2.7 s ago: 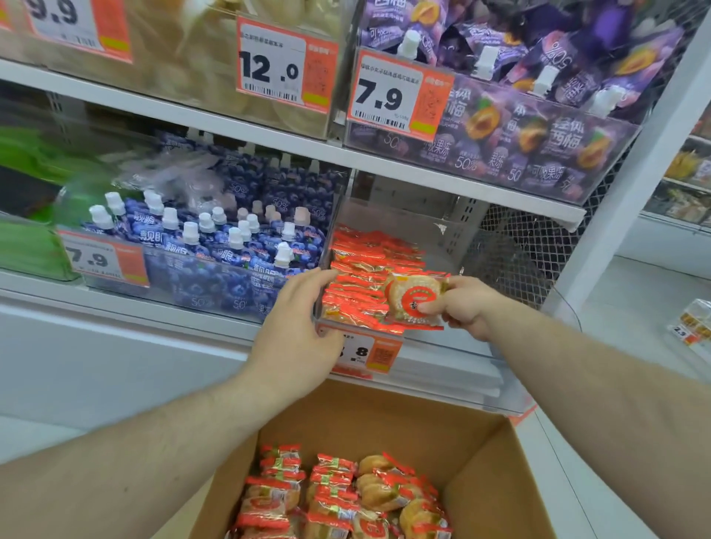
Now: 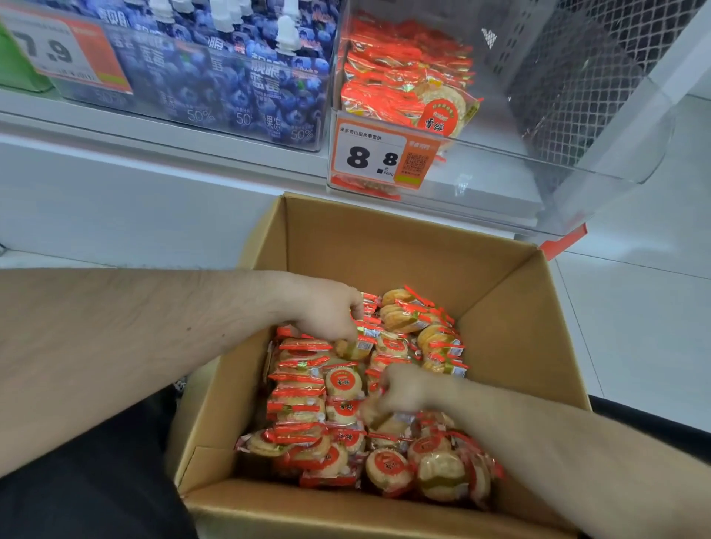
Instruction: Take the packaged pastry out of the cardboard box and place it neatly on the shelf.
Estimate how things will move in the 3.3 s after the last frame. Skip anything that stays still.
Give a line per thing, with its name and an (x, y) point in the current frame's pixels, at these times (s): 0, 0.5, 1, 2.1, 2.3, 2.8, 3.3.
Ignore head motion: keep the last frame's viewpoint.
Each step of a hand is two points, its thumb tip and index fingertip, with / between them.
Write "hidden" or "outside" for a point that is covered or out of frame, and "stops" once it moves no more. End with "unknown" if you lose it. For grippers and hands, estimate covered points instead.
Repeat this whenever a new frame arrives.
red-trimmed round pastry packet: hidden (354, 317) (355, 300) (392, 189) (366, 186) (365, 161) hidden
red-trimmed round pastry packet: (441, 473) (441, 473) (434, 429) (440, 182) (401, 190) (412, 173) (507, 82)

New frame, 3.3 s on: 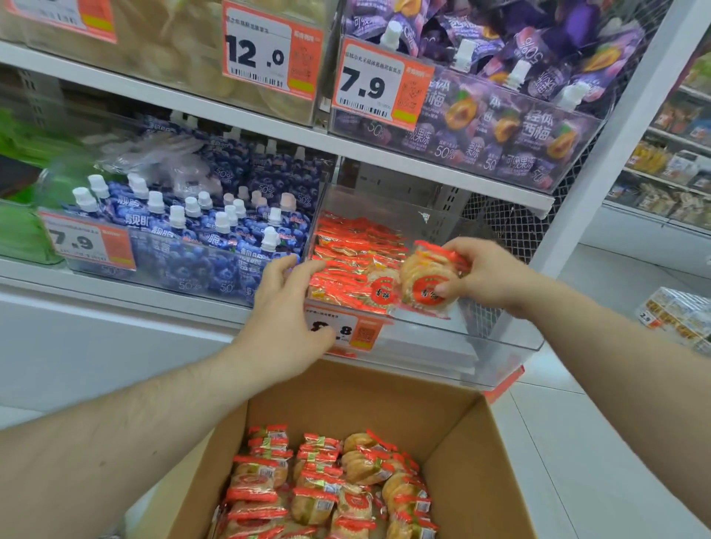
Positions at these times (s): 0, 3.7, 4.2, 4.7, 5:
red-trimmed round pastry packet: (428, 281) (383, 302) stops
red-trimmed round pastry packet: hidden (342, 465) (322, 417) (337, 403) (347, 412)
red-trimmed round pastry packet: hidden hidden (425, 437) (381, 403) (375, 408)
left hand: (333, 325)/(327, 257) (322, 492)/(355, 420) (337, 391)/(338, 379) (368, 353)/(378, 367) (380, 414)/(388, 373)

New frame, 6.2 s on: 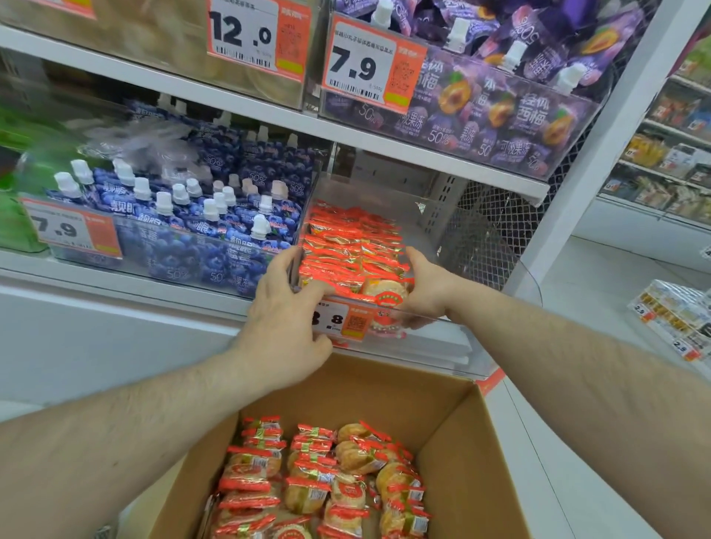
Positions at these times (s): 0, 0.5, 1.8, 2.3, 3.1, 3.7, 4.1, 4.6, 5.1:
red-trimmed round pastry packet: (386, 292) (375, 290) (382, 310) (382, 310) (382, 310) (382, 310) (382, 310) hidden hidden
red-trimmed round pastry packet: hidden hidden hidden (303, 464) (315, 399) (334, 410) (336, 373) hidden hidden
red-trimmed round pastry packet: hidden hidden outside outside (392, 427) (377, 416) (375, 391) (400, 337) (390, 313)
right hand: (389, 316)/(393, 254) (372, 317)/(393, 261) unknown

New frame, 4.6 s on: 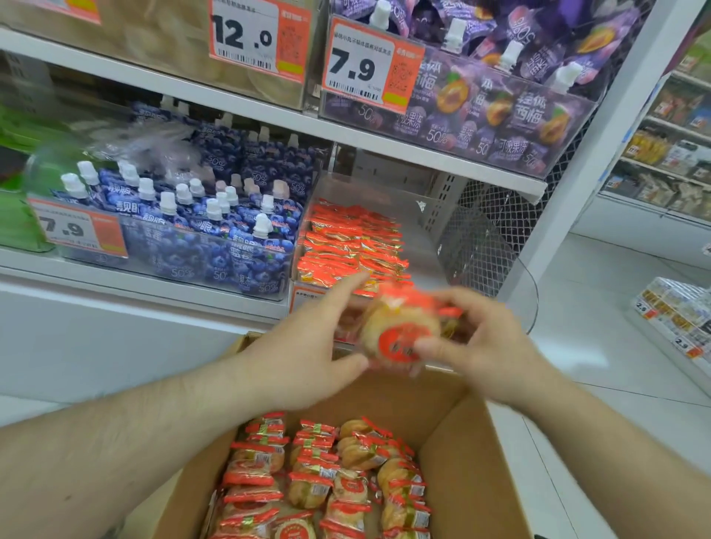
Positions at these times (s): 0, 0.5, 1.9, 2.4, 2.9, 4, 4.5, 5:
red-trimmed round pastry packet: (400, 332) (390, 310) (378, 323) stops
red-trimmed round pastry packet: hidden hidden hidden hidden hidden (330, 444) (323, 430) (338, 374)
red-trimmed round pastry packet: hidden hidden hidden hidden hidden outside (394, 523) (430, 439)
left hand: (374, 360)/(374, 262) (320, 340)/(330, 276) (326, 335)/(329, 274) (366, 410)/(391, 380) (332, 461)/(349, 455) (325, 452)/(334, 414) (328, 414)/(323, 405) (332, 377)/(338, 351)
right hand: (408, 347)/(415, 302) (411, 306)/(396, 287) (378, 294)/(387, 300) (423, 336)/(429, 333) outside outside (406, 527)/(394, 518) (442, 463)/(418, 366)

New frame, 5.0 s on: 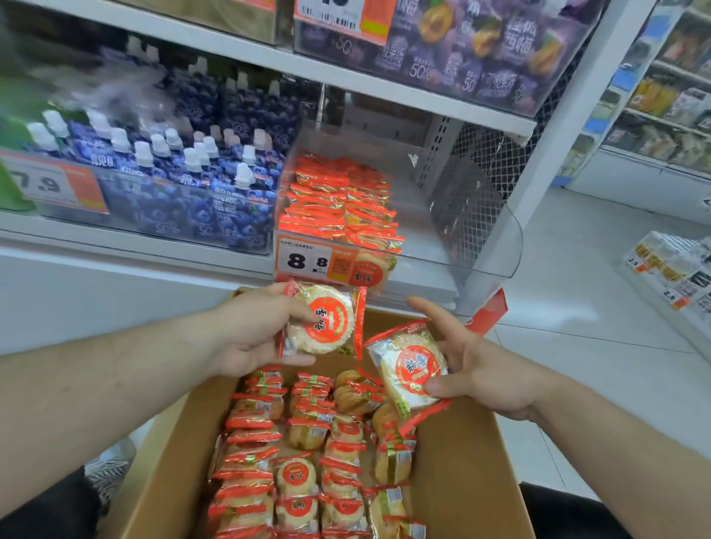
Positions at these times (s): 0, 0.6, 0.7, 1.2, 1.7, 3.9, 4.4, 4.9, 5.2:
red-trimmed round pastry packet: (324, 319) (342, 311) (344, 312) hidden hidden hidden hidden hidden hidden
red-trimmed round pastry packet: (409, 369) (388, 314) (382, 310) (397, 250) (420, 199) (397, 205) stops
red-trimmed round pastry packet: hidden hidden hidden hidden hidden (352, 428) (312, 395) (306, 393) (298, 360)
red-trimmed round pastry packet: hidden hidden hidden hidden hidden (385, 498) (385, 498) (383, 488) (368, 387)
left hand: (319, 321)/(324, 298) (336, 336)/(381, 287) (347, 329)/(390, 289) (401, 256)/(391, 229) (294, 199)/(305, 159) (327, 401)/(329, 371) (313, 390)/(328, 363) (317, 381)/(316, 362) (310, 337)/(314, 328)
right hand: (422, 393)/(400, 308) (392, 302)/(402, 269) (383, 294)/(390, 264) (386, 265)/(395, 264) (416, 204)/(426, 194) (364, 428)/(378, 406) (363, 472)/(364, 475) (387, 478)/(379, 463) (413, 406)/(397, 395)

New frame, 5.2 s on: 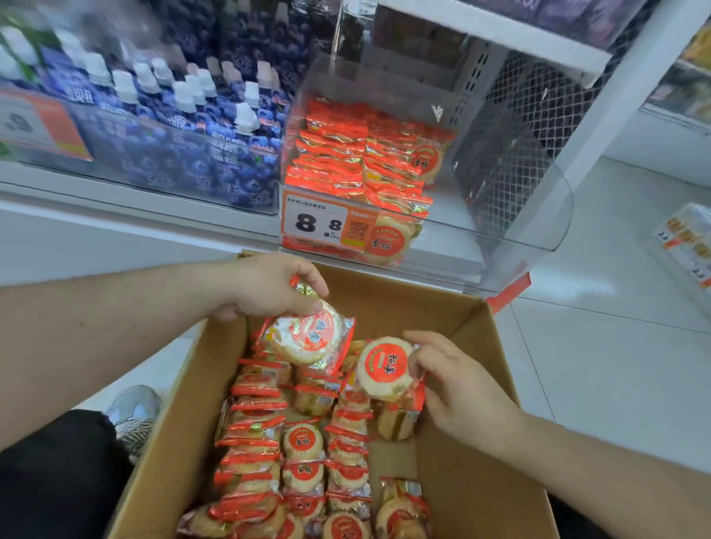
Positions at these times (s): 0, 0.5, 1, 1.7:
red-trimmed round pastry packet: (308, 335) (325, 323) hidden hidden
red-trimmed round pastry packet: (386, 368) (390, 341) (372, 333) (466, 141)
left hand: (321, 309)/(325, 299) (342, 303)/(354, 280) (385, 330)/(395, 286) (354, 241)/(364, 209)
right hand: (431, 388)/(416, 376) (422, 364)/(426, 358) (420, 368)/(431, 336) (462, 160)/(476, 136)

